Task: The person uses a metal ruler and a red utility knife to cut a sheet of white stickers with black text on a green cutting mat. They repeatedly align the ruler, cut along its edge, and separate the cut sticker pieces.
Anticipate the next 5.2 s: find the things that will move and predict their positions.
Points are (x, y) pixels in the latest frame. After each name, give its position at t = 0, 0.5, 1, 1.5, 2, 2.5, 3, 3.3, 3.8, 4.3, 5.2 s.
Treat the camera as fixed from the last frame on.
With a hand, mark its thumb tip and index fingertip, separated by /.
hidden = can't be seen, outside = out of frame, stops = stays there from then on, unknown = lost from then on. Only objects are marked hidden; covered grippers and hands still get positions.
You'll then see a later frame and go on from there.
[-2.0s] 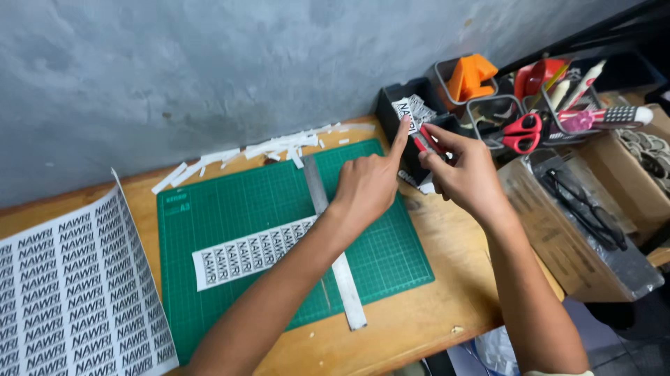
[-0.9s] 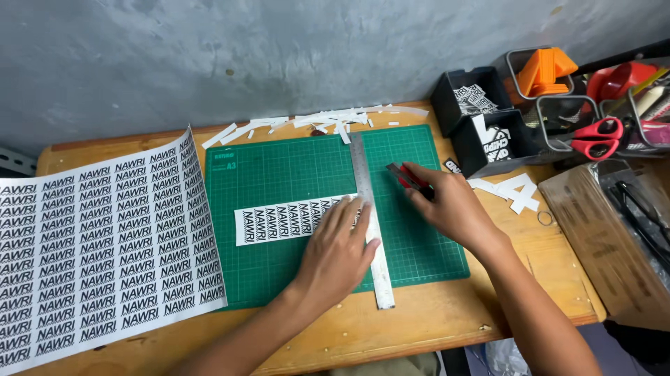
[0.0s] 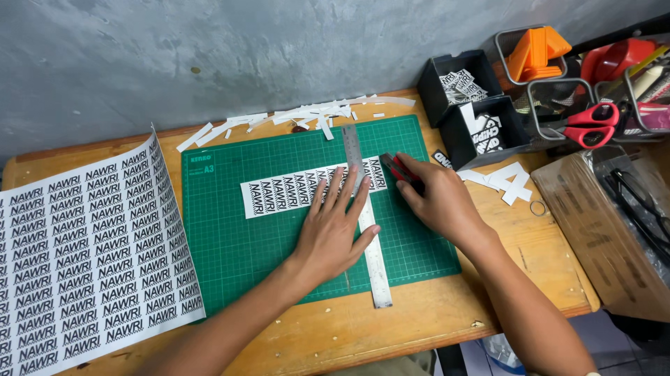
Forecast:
strip of white NAWRI stickers: (314, 188) (317, 195) (318, 196) (311, 205) stops
left hand: (378, 227)/(369, 180) (390, 229)/(369, 173) (395, 222)/(375, 163) (389, 230)/(363, 169) (387, 239)/(363, 175) (386, 247)/(365, 185) (386, 243)/(365, 183) stops

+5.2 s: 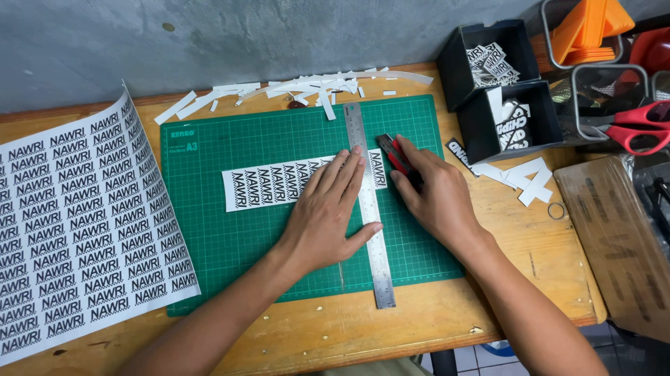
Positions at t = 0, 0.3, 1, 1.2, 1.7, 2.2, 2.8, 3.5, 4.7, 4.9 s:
red utility knife: (397, 156) (396, 156) (401, 154) (401, 153) (401, 153) (390, 169) (377, 167) (419, 195) (491, 125) (515, 86)
strip of white NAWRI stickers: (305, 181) (305, 181) (305, 181) (304, 180) (304, 181) (303, 181) (301, 181) (295, 184) (289, 184) (289, 184)
single NAWRI sticker: hidden hidden hidden hidden hidden hidden hidden (375, 172) (491, 99) (514, 47)
left hand: (383, 227)/(363, 161) (382, 225)/(364, 161) (383, 227)/(365, 160) (383, 228)/(366, 161) (384, 226)/(365, 170) (380, 227)/(366, 177) (375, 230)/(364, 181) (379, 228)/(367, 175) (435, 177)/(483, 91) (453, 137)/(500, 47)
right hand: (396, 172)/(399, 138) (398, 172)/(400, 138) (402, 170)/(404, 135) (400, 170)/(404, 134) (400, 171)/(405, 135) (390, 185)/(392, 148) (383, 186)/(380, 150) (417, 209)/(419, 173) (487, 144)/(494, 101) (507, 105)/(529, 97)

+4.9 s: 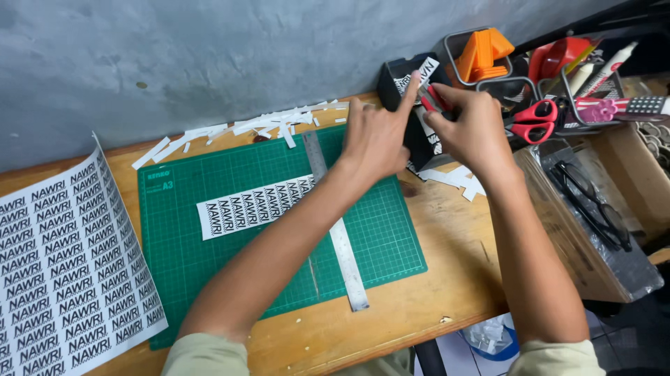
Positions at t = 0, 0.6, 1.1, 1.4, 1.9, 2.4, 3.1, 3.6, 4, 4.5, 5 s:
red utility knife: (432, 101) (385, 172) (367, 177) (370, 175) (364, 181) (364, 183) stops
strip of white NAWRI stickers: (259, 207) (260, 205) (271, 200) (280, 196) (281, 197) (281, 199) (282, 198) (282, 199) stops
left hand: (397, 149)/(416, 73) (308, 216)/(298, 178) (331, 225)/(302, 180) (338, 219)/(315, 171) (346, 217)/(322, 171) (349, 213)/(323, 166) (346, 220)/(324, 167) (347, 222)/(325, 169) (346, 216)/(325, 165) (347, 226)/(325, 174) (346, 223)/(325, 171)
right hand: (430, 117)/(445, 109) (384, 186)/(380, 152) (367, 189)/(365, 160) (369, 189)/(368, 159) (364, 192)/(362, 164) (365, 194)/(362, 166) stops

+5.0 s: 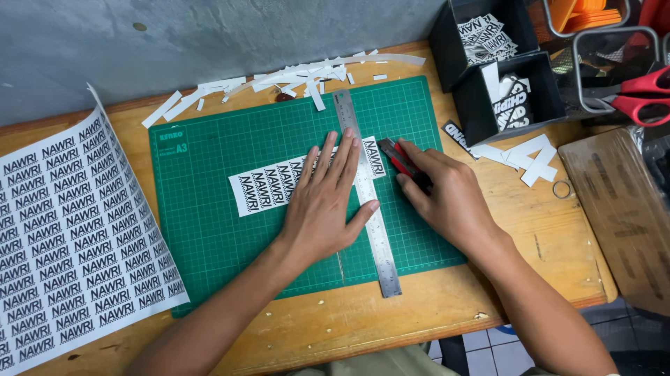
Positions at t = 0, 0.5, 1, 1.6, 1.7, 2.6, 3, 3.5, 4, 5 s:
red utility knife: (403, 163) (402, 163) (402, 163) (403, 163) (403, 163) (402, 162) (403, 162) (403, 162) (404, 159) (377, 156)
left hand: (379, 204)/(359, 142) (381, 201)/(358, 139) (381, 199)/(358, 139) (382, 201)/(359, 138) (382, 202)/(359, 140) (381, 203)/(359, 140) (382, 202)/(359, 140) (383, 201)/(359, 139) (384, 204)/(359, 154) (371, 208)/(360, 167)
right hand: (402, 176)/(400, 143) (402, 176)/(401, 143) (402, 177)/(401, 144) (403, 177)/(402, 144) (403, 177)/(401, 143) (403, 176)/(402, 143) (404, 176)/(401, 143) (403, 175)/(401, 142) (404, 174)/(407, 139) (388, 176)/(378, 139)

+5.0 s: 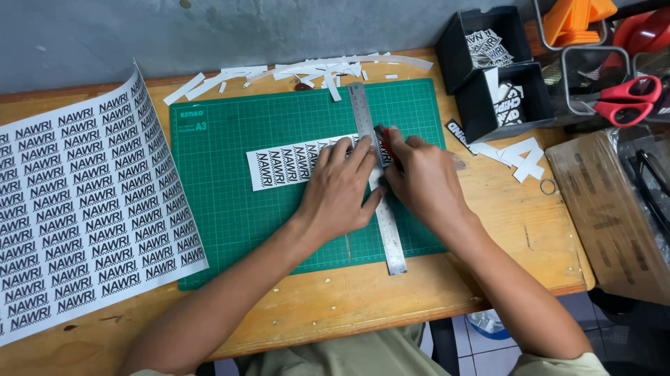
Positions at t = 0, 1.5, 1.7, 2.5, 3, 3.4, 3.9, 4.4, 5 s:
red utility knife: (388, 146) (375, 131) (399, 120) (532, 72) (456, 107) (412, 129) (405, 136) (396, 142) (396, 143)
metal ruler: (377, 179) (378, 182) (378, 182) (378, 182) (378, 182) (378, 182) (368, 181) stops
single NAWRI sticker: hidden (335, 111) (359, 100) (495, 48) (482, 36) stops
left hand: (381, 193)/(373, 154) (358, 164)/(345, 128) (369, 169)/(361, 110) (487, 75)/(490, 43) (402, 142)/(419, 111) (395, 216)/(374, 157) (389, 206)/(373, 149) (372, 203)/(359, 146) (376, 205)/(362, 148)
right hand: (397, 165)/(390, 131) (377, 144)/(370, 111) (398, 137)/(394, 100) (520, 89)/(546, 45) (453, 125)/(460, 85) (414, 146)/(412, 111) (408, 151)/(405, 120) (401, 159)/(398, 127) (401, 159)/(397, 128)

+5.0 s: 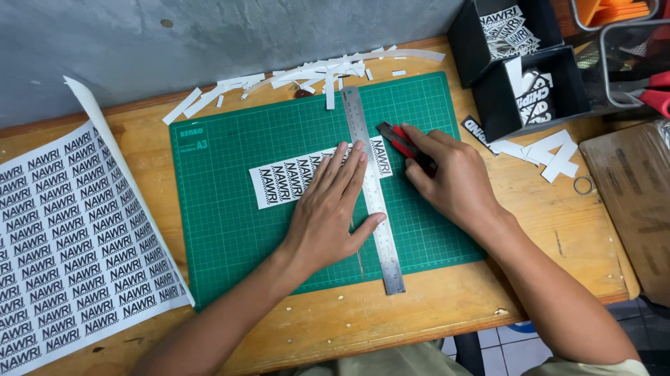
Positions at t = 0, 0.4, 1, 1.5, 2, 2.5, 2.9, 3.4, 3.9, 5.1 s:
red utility knife: (405, 146) (404, 147) (403, 147) (404, 146) (404, 146) (403, 147) (404, 147) (404, 147) (404, 147) (386, 157)
right hand: (411, 163)/(406, 129) (411, 163)/(406, 129) (410, 164)/(405, 131) (411, 162)/(406, 128) (410, 163)/(406, 128) (410, 163)/(406, 128) (410, 163)/(406, 128) (411, 162)/(406, 128) (411, 163)/(407, 129) (391, 178)/(385, 143)

